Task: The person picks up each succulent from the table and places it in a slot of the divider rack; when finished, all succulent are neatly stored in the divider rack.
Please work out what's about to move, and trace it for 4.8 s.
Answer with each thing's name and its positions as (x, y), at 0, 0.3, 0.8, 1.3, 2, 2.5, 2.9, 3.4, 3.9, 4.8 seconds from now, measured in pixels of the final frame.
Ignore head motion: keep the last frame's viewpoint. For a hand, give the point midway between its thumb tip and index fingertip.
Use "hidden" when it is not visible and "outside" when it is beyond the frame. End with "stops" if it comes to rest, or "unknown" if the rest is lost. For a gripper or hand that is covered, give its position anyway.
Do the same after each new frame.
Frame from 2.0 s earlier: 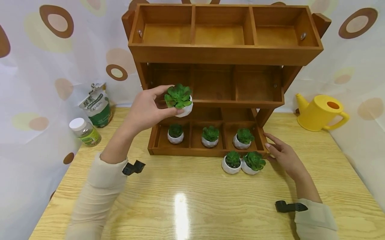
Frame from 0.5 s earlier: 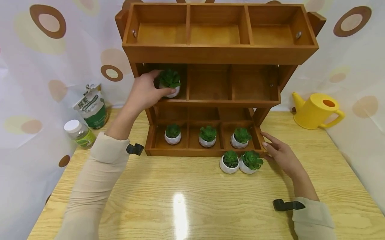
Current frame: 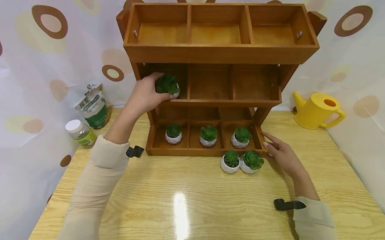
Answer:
spiky succulent in round white pot: (230, 162) (230, 162) (230, 162) (230, 162) (230, 162) (232, 163) (233, 165) (231, 165) (226, 140) (211, 86)
left hand: (175, 87) (173, 87) (185, 122) (223, 156) (230, 159) (233, 161) (237, 162) (236, 162) (231, 139) (215, 87)

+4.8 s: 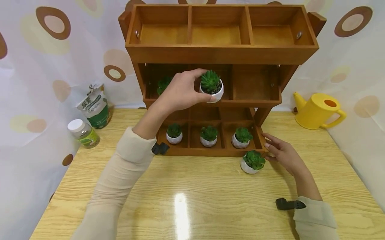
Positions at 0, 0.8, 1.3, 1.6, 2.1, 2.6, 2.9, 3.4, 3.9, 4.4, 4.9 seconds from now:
left hand: (215, 87) (220, 83) (222, 85) (222, 88) (221, 84) (227, 117) (240, 149) (251, 162) (251, 159) (254, 162) (257, 165)

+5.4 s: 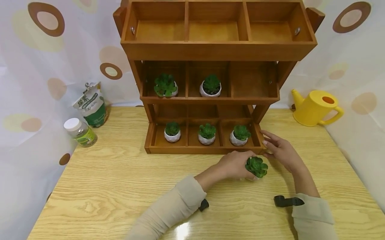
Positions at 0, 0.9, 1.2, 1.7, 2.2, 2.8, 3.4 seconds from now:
rosette succulent in white pot: (256, 167) (249, 152) (246, 137) (248, 107) (258, 88) (265, 78) (263, 85)
left hand: (259, 165) (251, 150) (247, 136) (249, 107) (259, 88) (264, 79) (260, 85)

